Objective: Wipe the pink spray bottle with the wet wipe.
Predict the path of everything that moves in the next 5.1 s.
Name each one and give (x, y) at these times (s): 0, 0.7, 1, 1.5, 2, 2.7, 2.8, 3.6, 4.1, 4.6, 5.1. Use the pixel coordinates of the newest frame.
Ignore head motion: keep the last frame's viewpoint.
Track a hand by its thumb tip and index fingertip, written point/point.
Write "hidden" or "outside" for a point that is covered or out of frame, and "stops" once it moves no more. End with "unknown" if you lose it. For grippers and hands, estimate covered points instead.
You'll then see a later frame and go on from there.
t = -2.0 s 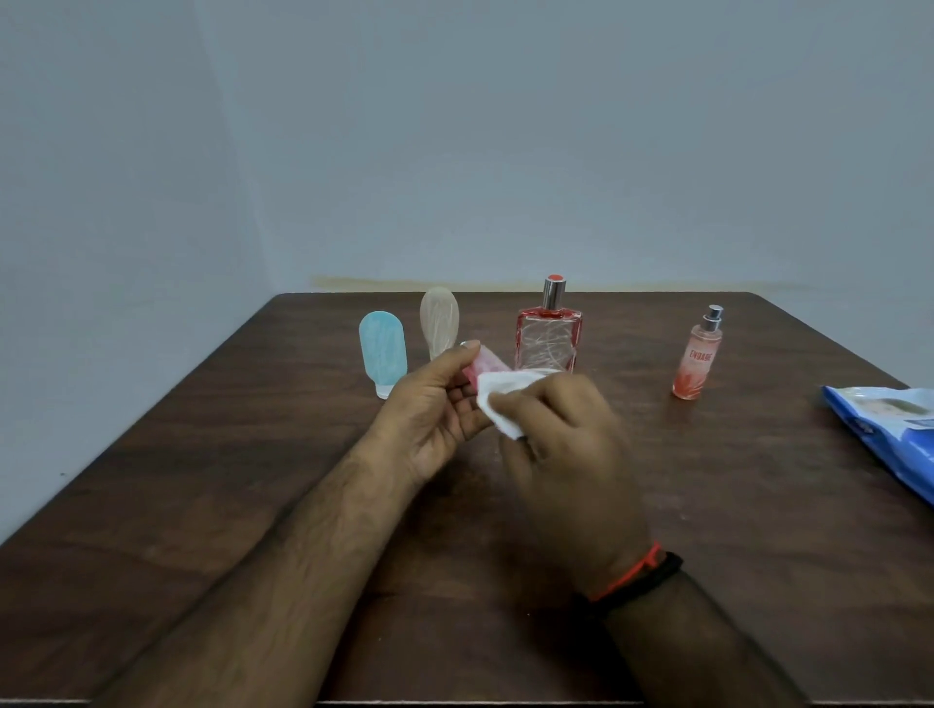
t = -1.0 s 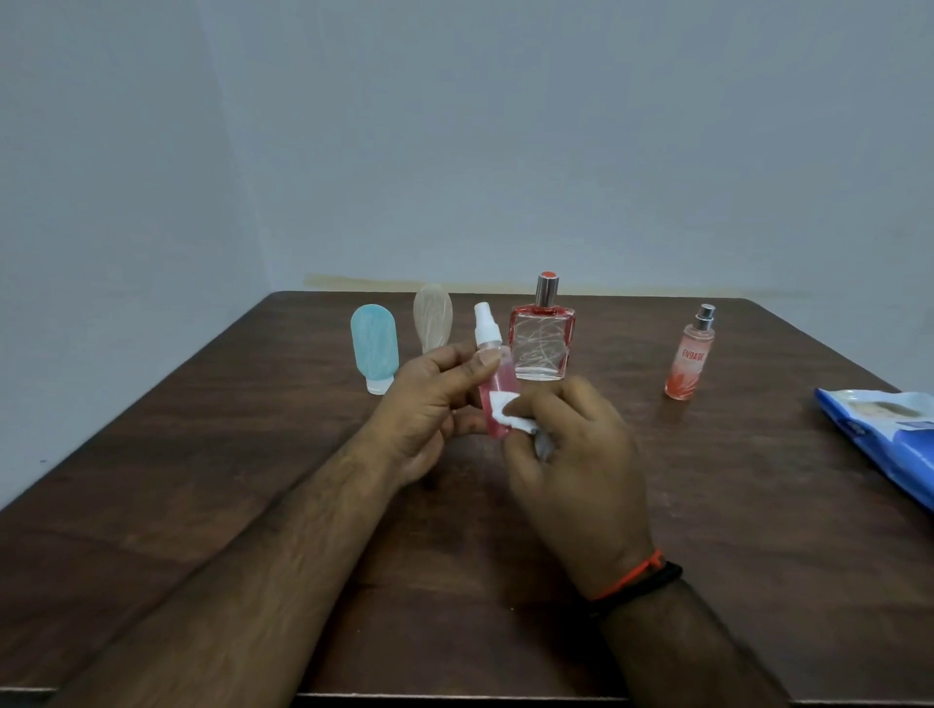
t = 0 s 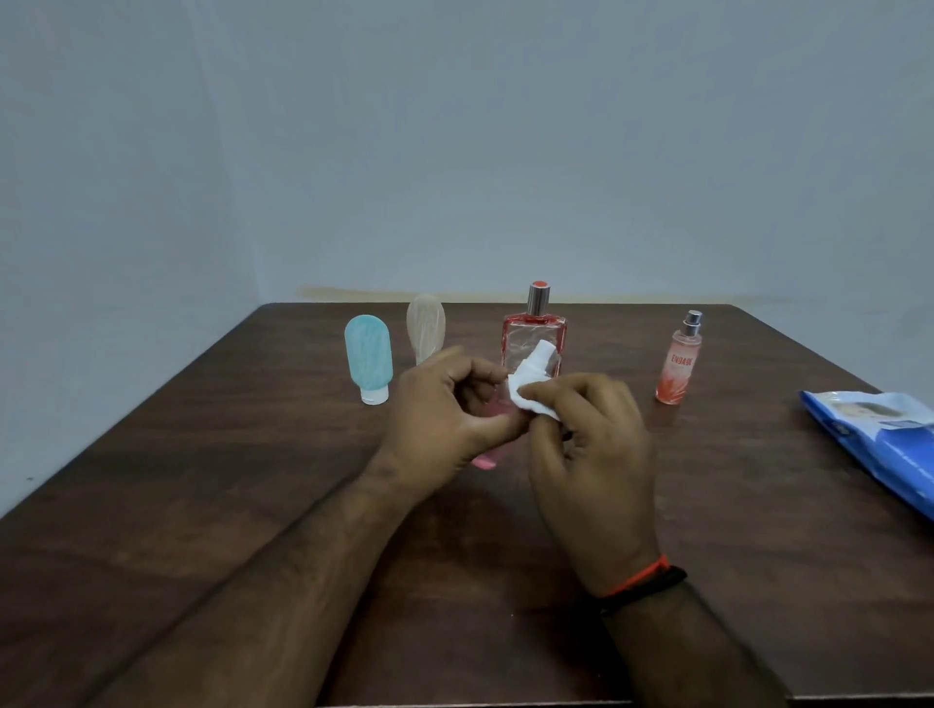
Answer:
pink spray bottle with white nozzle: (511, 404) (506, 391) (531, 422) (516, 452) (512, 406) (527, 445) (522, 444) (518, 431) (502, 409) (519, 387) (627, 346)
white wet wipe: (528, 391) (596, 362) (546, 352) (539, 364) (543, 379) (583, 367) (572, 367) (558, 378) (534, 381) (586, 416) (692, 443)
left hand: (534, 414)/(511, 381) (538, 405)/(514, 362) (553, 429)/(542, 385) (543, 429)/(546, 403) (527, 392)/(524, 373) (544, 444)/(544, 420) (542, 442)/(542, 415) (525, 420)/(534, 393) (517, 396)/(511, 375) (530, 381)/(520, 351) (646, 340)/(621, 326)
right hand: (549, 409)/(526, 384) (602, 379)/(596, 337) (566, 374)/(559, 324) (564, 384)/(547, 352) (558, 399)/(540, 358) (607, 367)/(606, 340) (595, 368)/(590, 342) (556, 387)/(544, 350) (553, 397)/(543, 360) (612, 402)/(582, 382) (709, 432)/(679, 402)

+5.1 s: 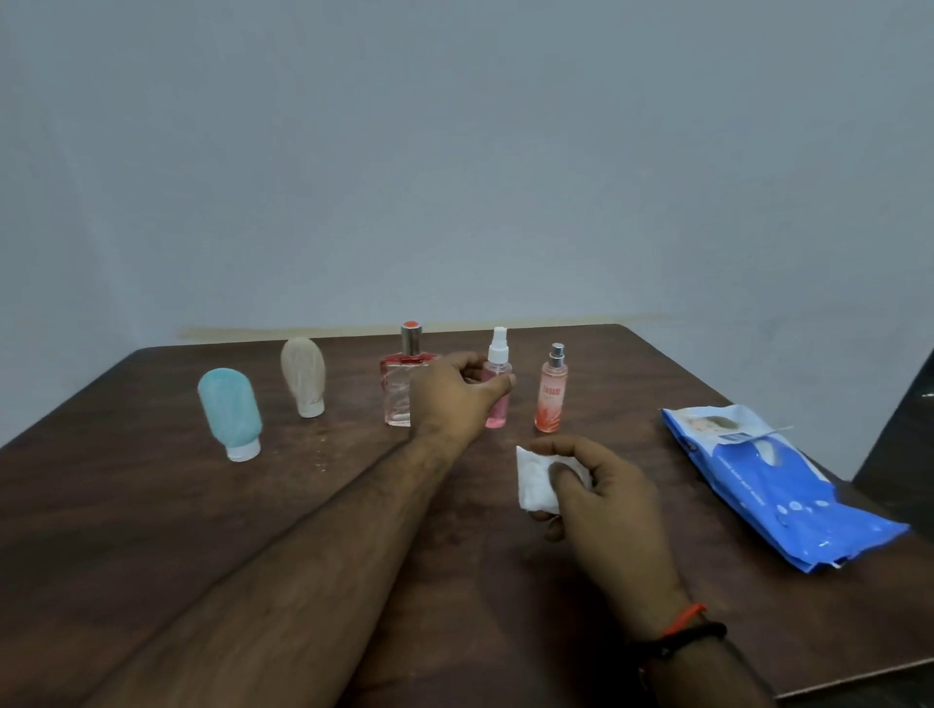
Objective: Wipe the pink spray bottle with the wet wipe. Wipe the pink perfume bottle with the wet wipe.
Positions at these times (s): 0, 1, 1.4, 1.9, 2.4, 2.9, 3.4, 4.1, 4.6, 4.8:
pink spray bottle with white nozzle: (498, 381) (512, 362) stops
white wet wipe: (541, 480) (554, 408) (566, 412) (590, 403) (534, 403) (331, 439) (357, 431) (324, 478) (326, 469) (324, 495)
slim pink perfume bottle with silver top: (552, 391) (552, 391) (552, 391) (552, 388) (465, 417) (327, 456) (330, 458) (311, 443) (304, 438) (304, 436)
left hand: (513, 375)/(492, 362) (530, 363)/(509, 350) (516, 378)/(485, 359) (575, 413)/(548, 376) (476, 434)/(469, 400) (321, 470)/(336, 431) (319, 476)/(339, 436) (304, 457)/(325, 426) (295, 453)/(319, 424) (295, 447)/(313, 423)
right hand: (558, 468)/(528, 442) (567, 416)/(556, 406) (582, 419)/(572, 408) (596, 413)/(595, 404) (542, 404)/(537, 392) (350, 450)/(329, 432) (371, 437)/(351, 412) (343, 480)/(322, 471) (344, 474)/(317, 449) (347, 492)/(326, 490)

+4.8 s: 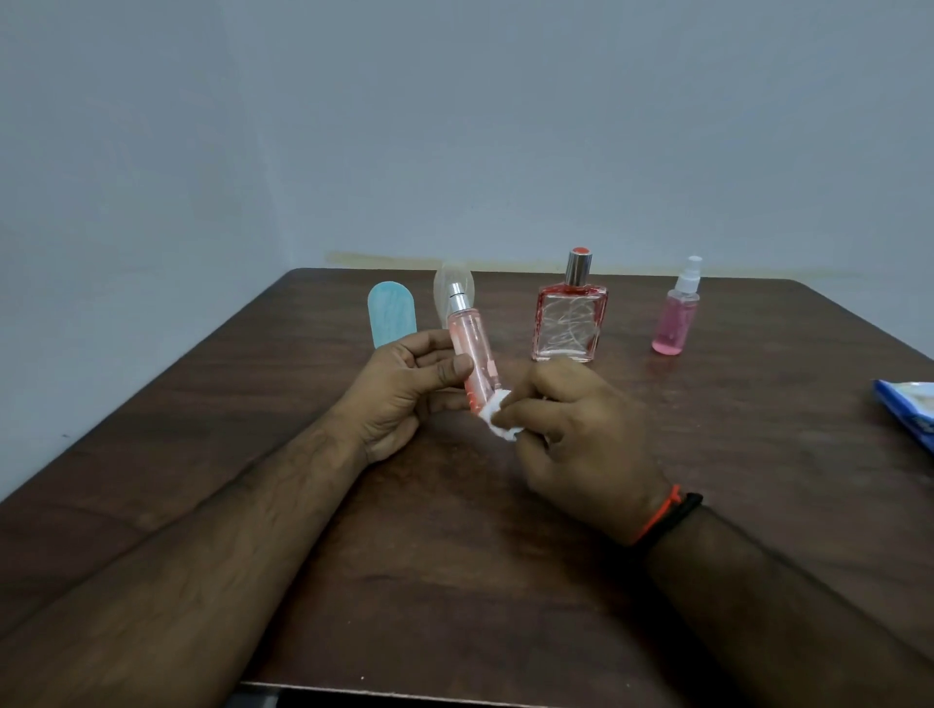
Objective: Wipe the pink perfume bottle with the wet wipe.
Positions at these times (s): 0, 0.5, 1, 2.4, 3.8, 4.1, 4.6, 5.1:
white wet wipe: (499, 413) (511, 393) (513, 377) (505, 384) (491, 410) (497, 380) (501, 372) (504, 377)
slim pink perfume bottle with silver top: (473, 355) (476, 357) (489, 367) (486, 368) (469, 349) (470, 346) (468, 355) (483, 357)
left hand: (467, 363)/(477, 343) (469, 369)/(487, 345) (483, 380)/(503, 347) (480, 369)/(500, 344) (450, 326)/(468, 334) (459, 334)/(478, 338) (461, 336)/(479, 343) (477, 346)/(492, 338)
right hand: (523, 413)/(501, 409) (545, 390)/(519, 381) (548, 384)/(520, 366) (523, 392)/(498, 363) (513, 414)/(496, 396) (509, 378)/(503, 349) (520, 377)/(512, 346) (531, 387)/(508, 353)

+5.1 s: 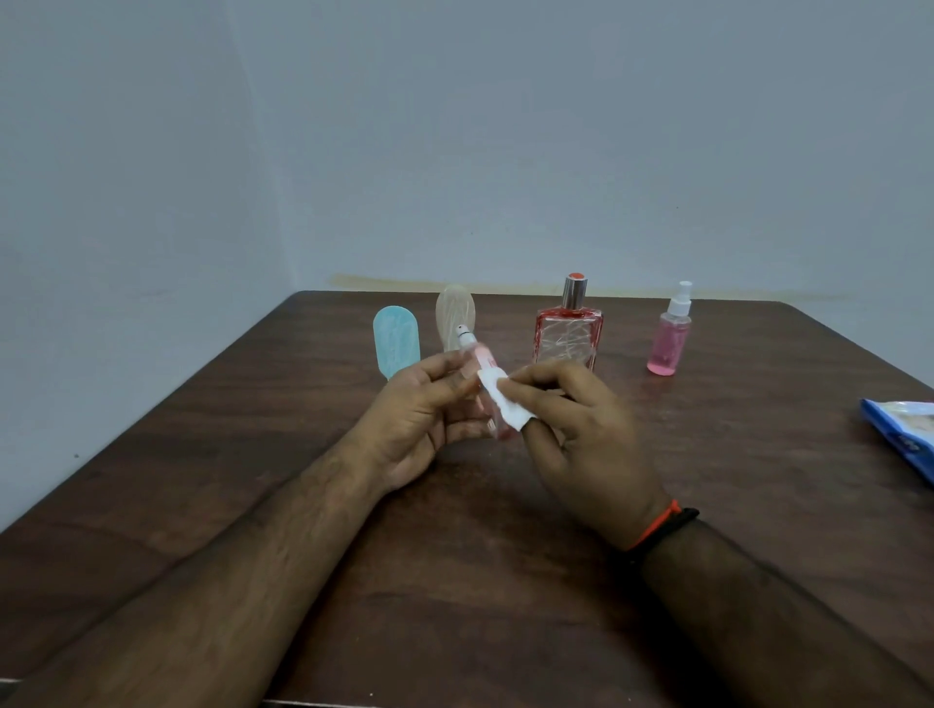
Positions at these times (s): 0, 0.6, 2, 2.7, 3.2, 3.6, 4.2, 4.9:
white wet wipe: (505, 399) (518, 362) (565, 392) (525, 398) (561, 377) (540, 389) (520, 400) (517, 417)
slim pink perfume bottle with silver top: (485, 380) (498, 401) (517, 434) (502, 427) (512, 407) (498, 404) (503, 378) (486, 353)
left hand: (479, 368)/(493, 361) (510, 403)/(509, 342) (508, 421)/(534, 407) (517, 424)/(509, 388) (525, 418)/(522, 381) (519, 413)/(508, 378) (501, 381)/(496, 347) (473, 345)/(480, 347)
right hand: (531, 408)/(509, 376) (521, 392)/(521, 339) (556, 379)/(515, 359) (525, 383)/(523, 376) (576, 352)/(568, 377) (548, 367)/(541, 361) (528, 386)/(524, 357) (521, 400)/(529, 369)

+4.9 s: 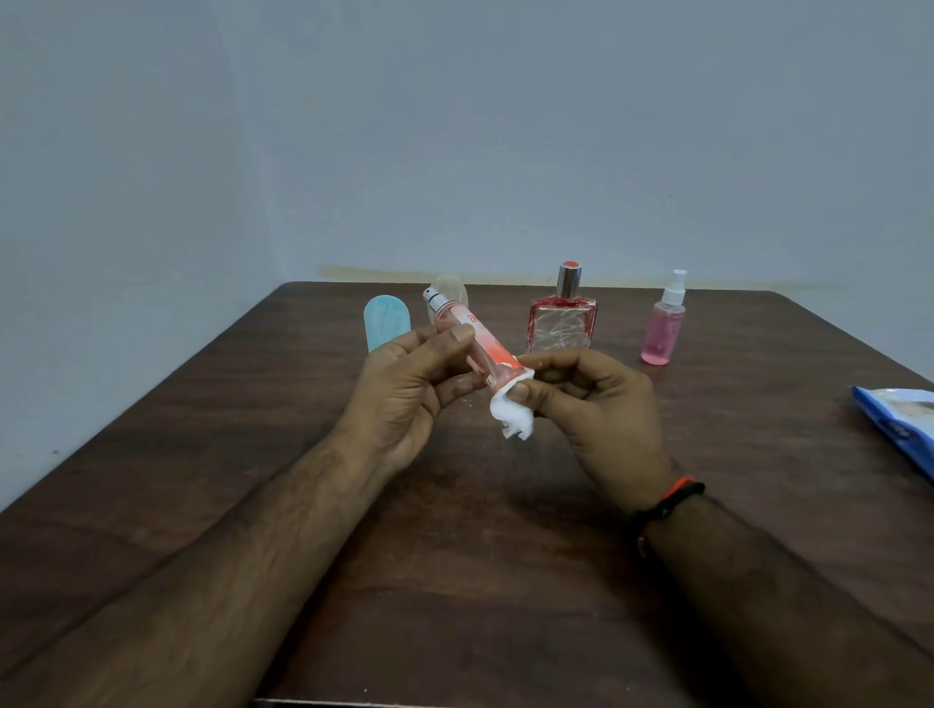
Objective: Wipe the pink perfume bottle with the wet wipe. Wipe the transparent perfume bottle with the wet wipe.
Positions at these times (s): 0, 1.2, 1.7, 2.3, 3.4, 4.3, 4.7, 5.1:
white wet wipe: (512, 407) (726, 428) (770, 423) (766, 425) (618, 373) (564, 348) (498, 415) (525, 371)
slim pink perfume bottle with silver top: (480, 342) (649, 367) (737, 358) (746, 352) (739, 356) stops
square transparent perfume bottle with red edges: (562, 323) (562, 323) (562, 323) (562, 323) (565, 329) (539, 403) (525, 376) (519, 416)
left hand: (466, 334)/(474, 336) (655, 382)/(636, 346) (742, 369)/(730, 339) (752, 380)/(720, 343) (565, 304)/(548, 291) (524, 358)/(533, 343) (515, 335)/(525, 346) (521, 345)/(529, 357)
right hand: (516, 390)/(524, 359) (736, 415)/(751, 403) (781, 413)/(802, 400) (780, 413)/(795, 400) (625, 380)/(626, 370) (584, 351)/(588, 347) (521, 431)/(507, 418) (535, 405)/(513, 378)

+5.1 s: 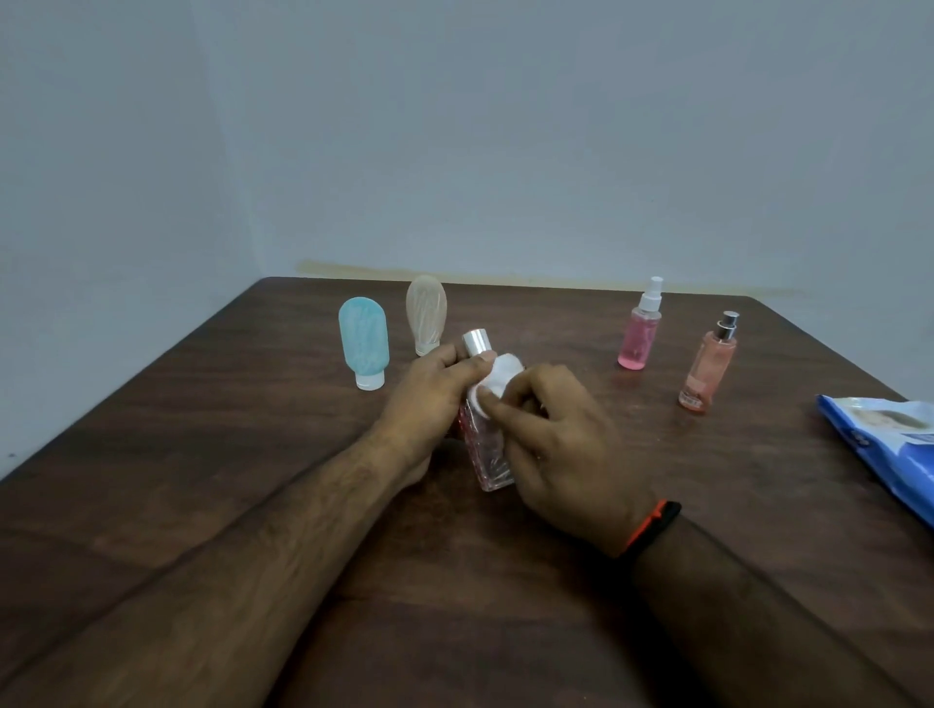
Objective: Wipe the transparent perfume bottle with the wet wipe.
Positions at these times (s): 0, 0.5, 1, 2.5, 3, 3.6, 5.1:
white wet wipe: (498, 380) (466, 432) (483, 410) (524, 355) (496, 379) (521, 371) (455, 460)
square transparent perfume bottle with red edges: (490, 423) (493, 409) (479, 410) (493, 408) (459, 407) (466, 397) (455, 413)
left hand: (495, 352)/(503, 364) (496, 358)/(503, 371) (469, 337)/(474, 358) (476, 330)/(489, 339) (464, 311)/(477, 330) (436, 303)/(456, 302) (453, 323)/(471, 309)
right hand: (507, 414)/(485, 386) (489, 450)/(467, 437) (515, 428)/(483, 415) (551, 384)/(529, 351) (510, 404)/(493, 370) (537, 378)/(534, 346) (477, 470)/(462, 466)

